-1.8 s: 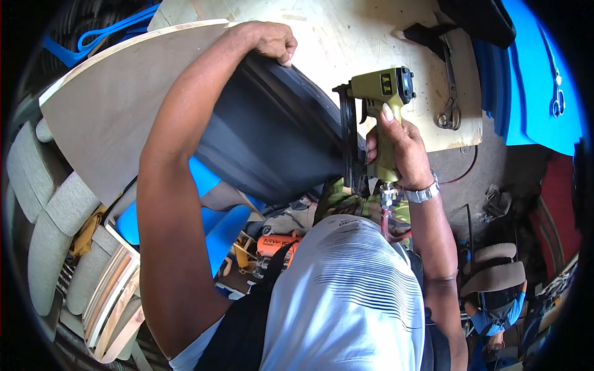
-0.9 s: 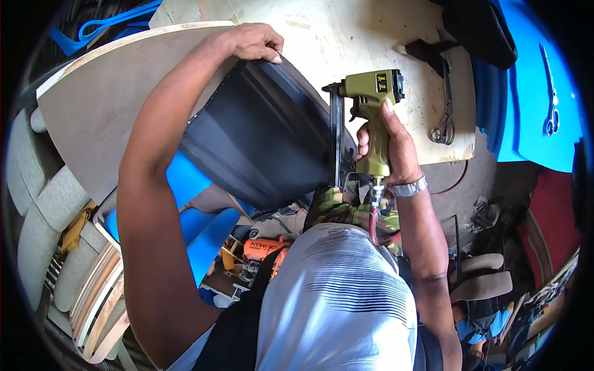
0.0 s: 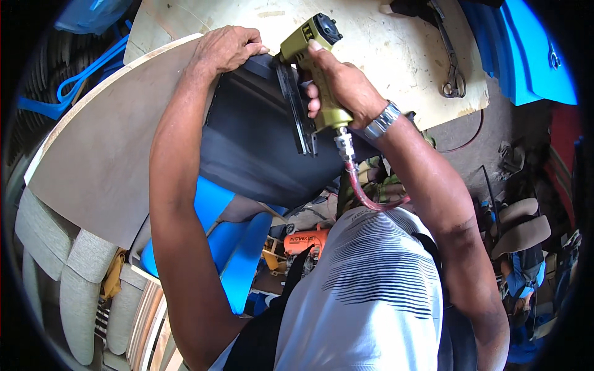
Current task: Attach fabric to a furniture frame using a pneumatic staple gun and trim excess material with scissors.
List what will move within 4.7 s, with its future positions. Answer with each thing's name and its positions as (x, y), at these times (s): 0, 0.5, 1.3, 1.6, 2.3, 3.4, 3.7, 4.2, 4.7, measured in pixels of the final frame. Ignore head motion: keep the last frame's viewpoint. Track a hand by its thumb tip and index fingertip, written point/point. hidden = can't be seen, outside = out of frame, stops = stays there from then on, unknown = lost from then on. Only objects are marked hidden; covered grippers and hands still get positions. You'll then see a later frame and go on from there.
green pneumatic staple gun: (311, 67) (299, 62) (262, 39) (390, 64) (453, 158) (186, 183) (263, 154) (344, 104) (352, 94)
wooden furniture frame with black fabric: (251, 139) (248, 136) (246, 147) (260, 129) (293, 91) (271, 98) (284, 106) (291, 113) (292, 100)
left hand: (265, 47)/(253, 45) (251, 42)/(243, 41) (153, 88)/(153, 78) (213, 173)/(210, 183) (234, 121)/(225, 124) (263, 163)/(263, 164) (276, 177)/(275, 177) (264, 180)/(271, 171) (265, 169)/(272, 162)
right hand: (313, 47)/(303, 73) (300, 41)/(292, 70) (257, 22)/(258, 50) (395, 53)/(389, 70) (462, 152)/(453, 157) (184, 202)/(211, 192) (266, 171)/(291, 160) (369, 114)/(335, 95) (373, 108)/(342, 82)

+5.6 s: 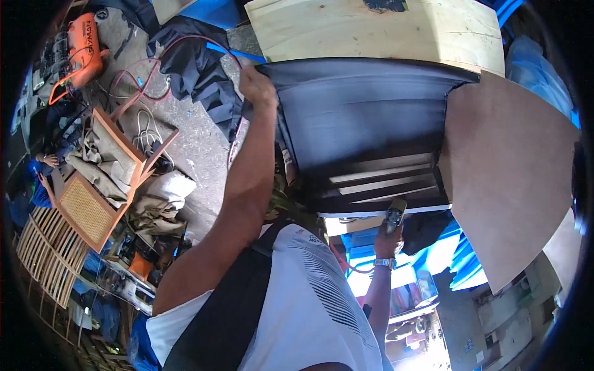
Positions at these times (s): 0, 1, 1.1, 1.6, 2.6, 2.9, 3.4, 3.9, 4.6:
green pneumatic staple gun: (394, 216) (396, 216) (396, 216) (397, 213) (386, 151) (289, 42) (262, 48) (231, 50) (236, 117)
wooden furniture frame with black fabric: (371, 125) (381, 123) (379, 124) (383, 114) (303, 105) (295, 110) (292, 116) (294, 116) (299, 90)
left hand: (256, 61)/(259, 66) (303, 60)/(296, 56) (309, 60)/(302, 55) (303, 42)/(291, 44) (290, 47)/(285, 39) (290, 44)/(285, 37) (283, 44)/(284, 40) (283, 49)/(281, 55) (259, 66)/(261, 63)
right hand: (384, 224)/(401, 214) (386, 223)/(401, 213) (385, 223)/(401, 213) (386, 222)/(401, 213) (371, 163)/(373, 174) (285, 27)/(303, 62) (255, 29)/(262, 51) (216, 37)/(242, 55) (233, 134)/(246, 100)

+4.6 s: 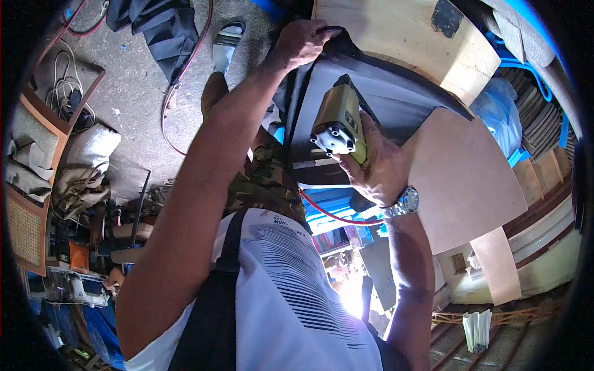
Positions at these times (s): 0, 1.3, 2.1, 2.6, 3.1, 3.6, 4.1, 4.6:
green pneumatic staple gun: (342, 125) (314, 72) (295, 159) (358, 240) (411, 246) (496, 199) (502, 162) (497, 144)
wooden furniture frame with black fabric: (394, 111) (394, 100) (392, 133) (432, 174) (437, 165) (448, 158) (448, 146) (432, 140)
left hand: (335, 38)/(332, 32) (330, 39)/(332, 25) outside (447, 128)/(436, 103) (459, 128)/(460, 112) (464, 131)/(462, 113) (468, 114)/(454, 108) (448, 105)/(448, 103)
right hand: (339, 150)/(364, 111) (310, 104)/(343, 84) (291, 183)/(315, 165) (359, 248)/(354, 240) (408, 254)/(404, 253) (495, 203)/(486, 201) (511, 151)/(499, 163) (503, 131)/(494, 145)

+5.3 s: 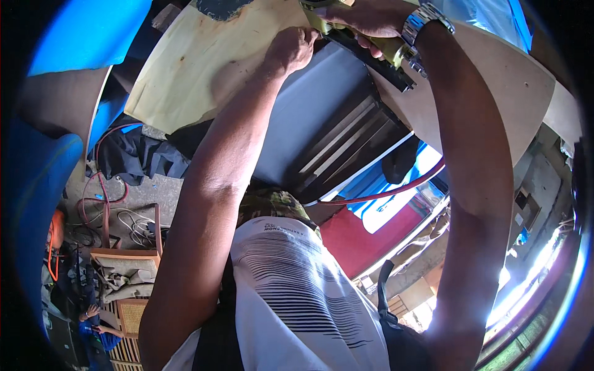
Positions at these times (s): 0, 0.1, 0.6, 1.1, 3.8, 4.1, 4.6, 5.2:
green pneumatic staple gun: (357, 30) (378, 36) (341, 39) (308, 41) hidden (276, 231) (335, 270) (315, 262)
wooden furniture frame with black fabric: (325, 111) (329, 117) (307, 119) (303, 124) (327, 129) (327, 129) (308, 142) (321, 202)
left hand: (317, 46)/(305, 37) (321, 55)/(299, 48) (274, 77)/(260, 84) (270, 78)/(266, 80) (158, 141)/(155, 136) (233, 157)/(222, 144) (272, 183)/(256, 169) (334, 271)/(300, 247)
right hand: (336, 15)/(367, 43) (344, 15)/(374, 47) (319, 19)/(356, 41) (287, 29)/(335, 46) (184, 170)/(204, 162) (255, 234)/(264, 228) (323, 265)/(314, 270) (302, 254)/(293, 256)

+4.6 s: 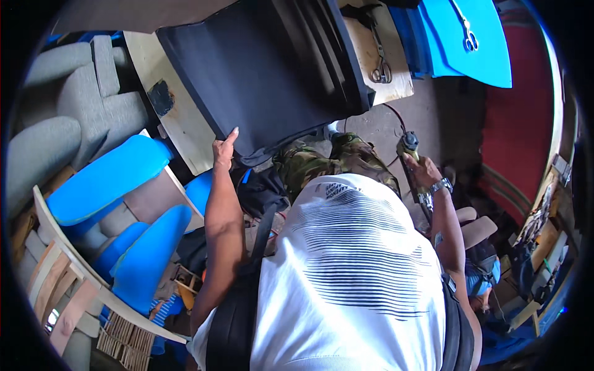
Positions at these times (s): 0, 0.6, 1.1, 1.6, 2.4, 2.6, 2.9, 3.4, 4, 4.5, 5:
green pneumatic staple gun: (409, 150) (389, 151) (390, 157) (352, 90) (344, 60) stops
wooden furniture frame with black fabric: (260, 74) (245, 105) (260, 48) (275, 9) (275, 9) (275, 9) (275, 9) outside outside outside hidden
dark-handled metal scissors: (380, 54) (380, 54) (380, 54) (380, 54) (382, 69) (390, 78) (389, 78) (408, 73) (401, 29) outside (382, 42)
left hand: (238, 128)/(234, 130) (149, 166)/(155, 166) (157, 58)/(142, 50) (356, 173)/(309, 103) (441, 92)/(422, 73) (421, 113)/(411, 97) (393, 92)/(388, 90) outside (506, 28)/outside (473, 39)/(464, 24) (404, 88)/(392, 85)
right hand: (403, 155)/(410, 170) (391, 158)/(397, 169) (388, 166)/(391, 174) (362, 109)/(366, 89) (379, 85)/(381, 87) (390, 95)/(387, 97) (380, 90)/(385, 98) (403, 87)/(411, 92) (409, 56)/(413, 37) (359, 9)/outside (381, 55)/(390, 51)

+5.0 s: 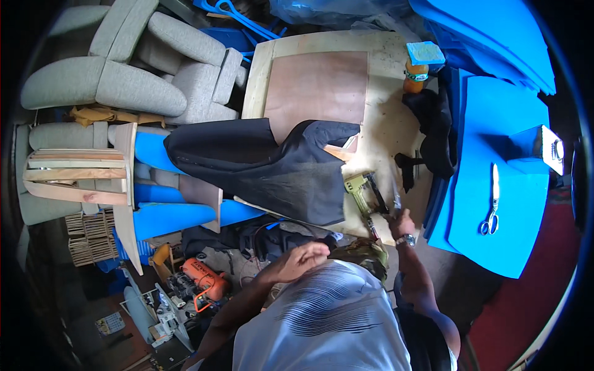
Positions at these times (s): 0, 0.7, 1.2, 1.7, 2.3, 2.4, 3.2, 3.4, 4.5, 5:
green pneumatic staple gun: (364, 195) (364, 195) (364, 195) (364, 195) (368, 197) (366, 197) (393, 191) (408, 186) (359, 209) (346, 206)
wooden furniture frame with black fabric: (269, 162) (269, 162) (274, 152) (264, 146) (265, 152) (263, 152) (250, 155) (255, 154) (248, 166) (249, 161)
left hand: (319, 256)/(323, 250) (293, 177)/(289, 160) (263, 133)/(267, 123) (307, 184)/(303, 169) (349, 185)/(338, 178) (348, 183)/(337, 176) (330, 182)/(330, 177) (329, 188)/(325, 185) (332, 187)/(337, 180) (327, 179)/(330, 172)
right hand: (387, 216)/(400, 215) (398, 230)/(400, 226) (318, 177)/(304, 180) (310, 182)/(312, 184) (355, 209)/(367, 209) (355, 213)/(369, 209) (374, 199)/(382, 198) (387, 208)/(386, 202) (333, 241)/(344, 215) (319, 240)/(333, 209)

